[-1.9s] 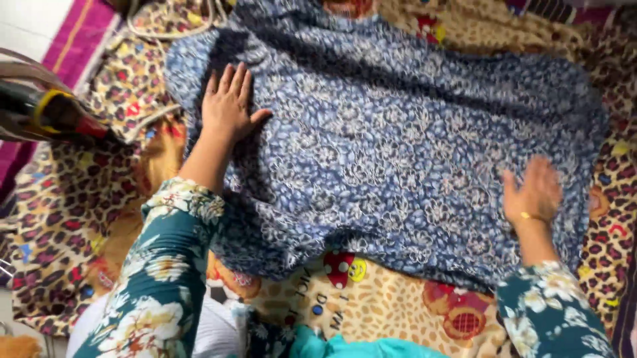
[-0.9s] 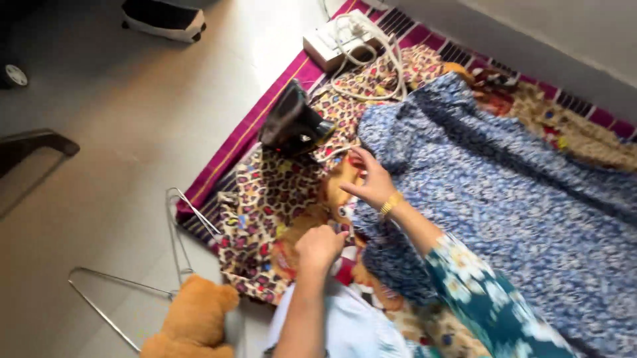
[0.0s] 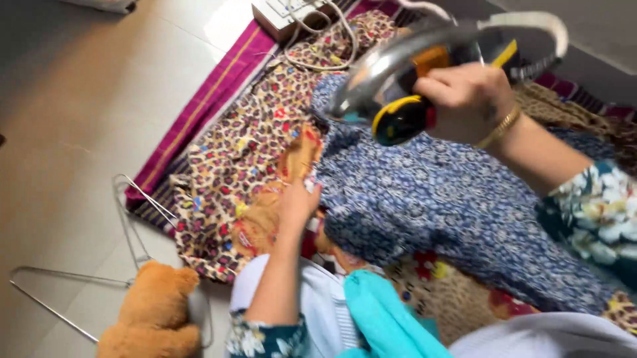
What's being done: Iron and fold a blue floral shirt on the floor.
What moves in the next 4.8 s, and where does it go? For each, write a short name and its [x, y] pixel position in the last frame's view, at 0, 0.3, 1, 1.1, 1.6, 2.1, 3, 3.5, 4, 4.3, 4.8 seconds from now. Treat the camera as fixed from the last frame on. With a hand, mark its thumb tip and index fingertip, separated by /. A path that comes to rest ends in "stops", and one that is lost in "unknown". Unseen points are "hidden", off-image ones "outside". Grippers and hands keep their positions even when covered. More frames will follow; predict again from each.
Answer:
blue floral shirt: [463, 194] [473, 159] [475, 178] [473, 177] [482, 172] stops
black and yellow corded iron: [423, 75] [447, 194] [345, 166] [358, 176] [495, 230] [439, 181] [401, 111] [445, 221] [575, 233] [575, 251] [528, 261]
left hand: [321, 186]/[301, 185] [327, 185]/[308, 178] [312, 196]/[299, 190] [311, 196]/[299, 190] [325, 180]/[323, 165] [388, 205]/[389, 182] [362, 148]/[349, 151] [394, 174]/[393, 164] [467, 257]/[475, 219] [476, 271]/[485, 231] [456, 283]/[463, 277]
right hand: [415, 108]/[422, 99] [448, 192]/[444, 179] [361, 165]/[362, 156] [375, 178]/[375, 167] [503, 228]/[497, 212] [451, 165]/[456, 155] [402, 86]/[418, 85] [456, 217]/[457, 209] [593, 228]/[600, 211] [594, 253]/[585, 229] [560, 268]/[561, 252]

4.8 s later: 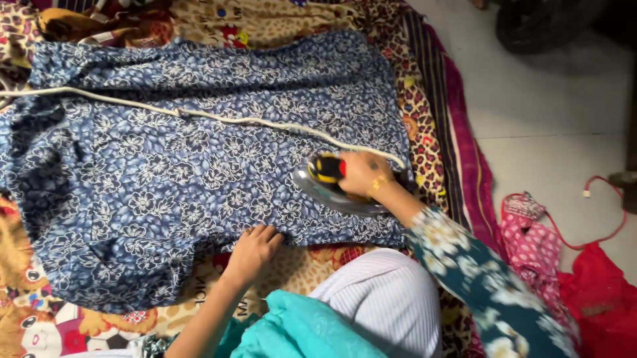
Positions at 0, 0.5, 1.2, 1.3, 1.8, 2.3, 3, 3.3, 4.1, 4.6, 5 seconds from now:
blue floral shirt: [209, 159] [209, 159] [209, 159] [209, 159] [209, 159] [209, 159] [209, 159] [209, 159] [209, 159] [174, 149] [180, 126]
black and yellow corded iron: [343, 184] [272, 188] [178, 178] [180, 171] [326, 162] [341, 121] [277, 78] [230, 94] [190, 120] [17, 165] outside
left hand: [276, 252]/[280, 241] [244, 276]/[245, 262] [131, 231]/[102, 223] [135, 234]/[107, 225] [130, 238]/[107, 230] [265, 163]/[256, 131] [200, 128]/[200, 100] [197, 250]/[188, 213] [190, 232]/[162, 222] [198, 226]/[180, 221] [204, 209]/[192, 205]
right hand: [346, 182]/[343, 167] [276, 184]/[268, 171] [188, 169]/[184, 154] [187, 158]/[190, 143] [327, 150]/[332, 133] [346, 112]/[349, 91] [282, 68]/[279, 50] [238, 86]/[228, 68] [198, 107]/[190, 95] [66, 137]/[34, 121] outside

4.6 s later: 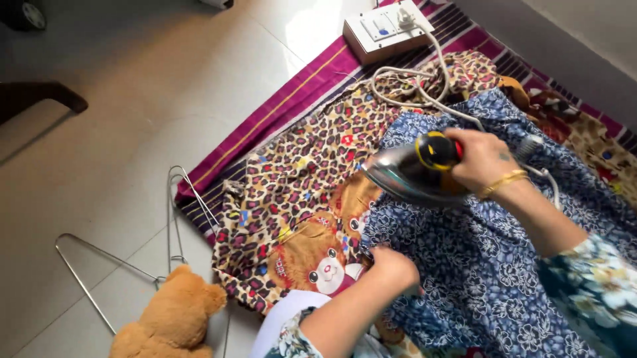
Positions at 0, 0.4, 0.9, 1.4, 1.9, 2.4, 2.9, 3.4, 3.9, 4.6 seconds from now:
blue floral shirt: [508, 239] [497, 210] [503, 212] [550, 250] [551, 246] [554, 245] [570, 268] [590, 262] [576, 251] [544, 286]
black and yellow corded iron: [428, 171] [325, 81] [336, 108] [326, 135] stops
left hand: [426, 291]/[404, 264] [424, 271]/[408, 253] [409, 265]/[401, 251] [414, 248]/[397, 213] [386, 253]/[399, 233] [381, 249]/[402, 245] [347, 216]/[371, 209] [398, 177]/[401, 163] [357, 193]/[343, 182] [322, 212]/[307, 209]
right hand: [445, 166]/[437, 140] [338, 108]/[346, 89] [337, 132]/[345, 114] [500, 205]/[530, 219] [421, 40]/[416, 44] [478, 245]/[474, 233] outside outside outside outside

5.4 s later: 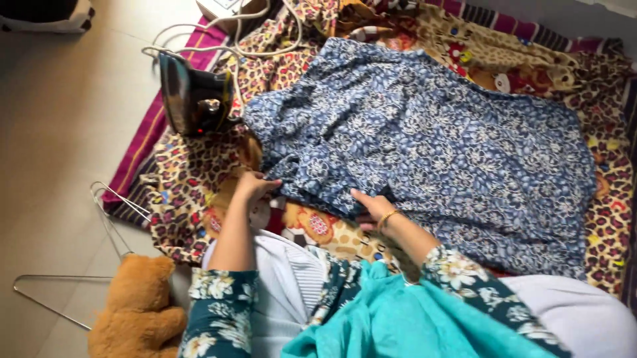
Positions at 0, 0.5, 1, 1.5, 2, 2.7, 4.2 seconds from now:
blue floral shirt: [423, 154] [422, 151] [410, 139] [413, 142] [411, 145] [438, 151] [426, 149]
left hand: [280, 182]/[270, 183] [284, 176]/[273, 176] [287, 158]/[268, 150] [274, 148]/[263, 147] [268, 148]/[260, 151] [475, 250]/[493, 229] [442, 231]/[451, 196]
right hand: [356, 194]/[358, 203] [393, 121]/[383, 132] [539, 237]/[544, 226] [544, 246]/[559, 235] [549, 235]/[559, 236] [595, 236]/[605, 237] [510, 241]/[541, 226]

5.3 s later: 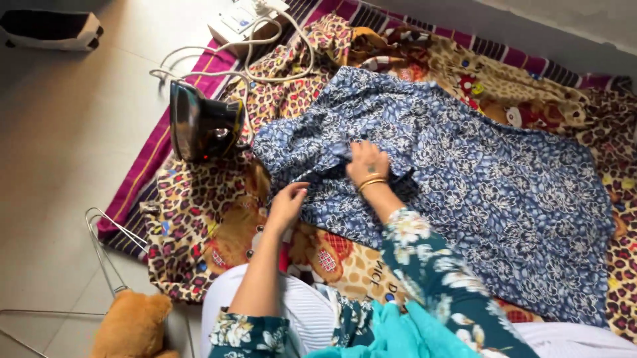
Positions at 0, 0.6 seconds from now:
left hand: [305, 191]/[307, 184] [308, 160]/[315, 172]
right hand: [350, 161]/[356, 139] [400, 241]/[403, 229]

